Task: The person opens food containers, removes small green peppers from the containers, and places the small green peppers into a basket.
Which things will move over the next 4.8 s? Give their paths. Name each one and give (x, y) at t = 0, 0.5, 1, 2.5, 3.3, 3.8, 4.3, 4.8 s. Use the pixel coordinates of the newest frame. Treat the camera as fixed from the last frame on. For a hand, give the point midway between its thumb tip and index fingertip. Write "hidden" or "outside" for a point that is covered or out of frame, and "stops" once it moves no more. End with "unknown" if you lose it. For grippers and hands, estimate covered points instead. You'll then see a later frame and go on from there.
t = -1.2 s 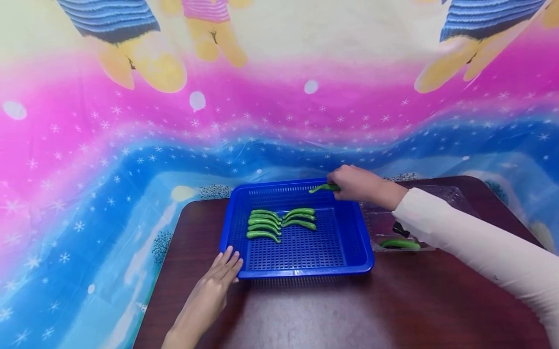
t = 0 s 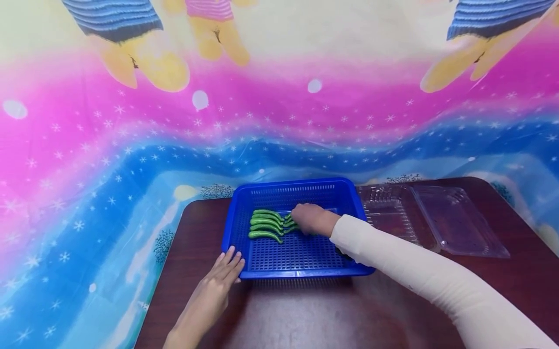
small green pepper: (404, 244) (404, 244) (404, 244) (388, 208) (353, 192) (312, 213) (293, 226) (293, 233)
right hand: (304, 230) (306, 228) (361, 199) (394, 215) (356, 196) (317, 217) (299, 231) (303, 232)

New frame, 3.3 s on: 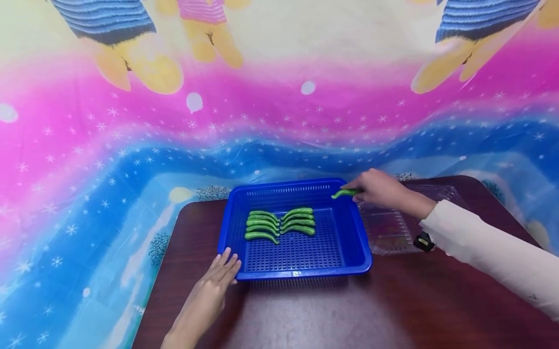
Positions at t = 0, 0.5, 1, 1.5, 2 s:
small green pepper: (347, 192) (307, 213) (289, 226) (289, 233) (287, 233)
right hand: (350, 196) (312, 217) (295, 231) stops

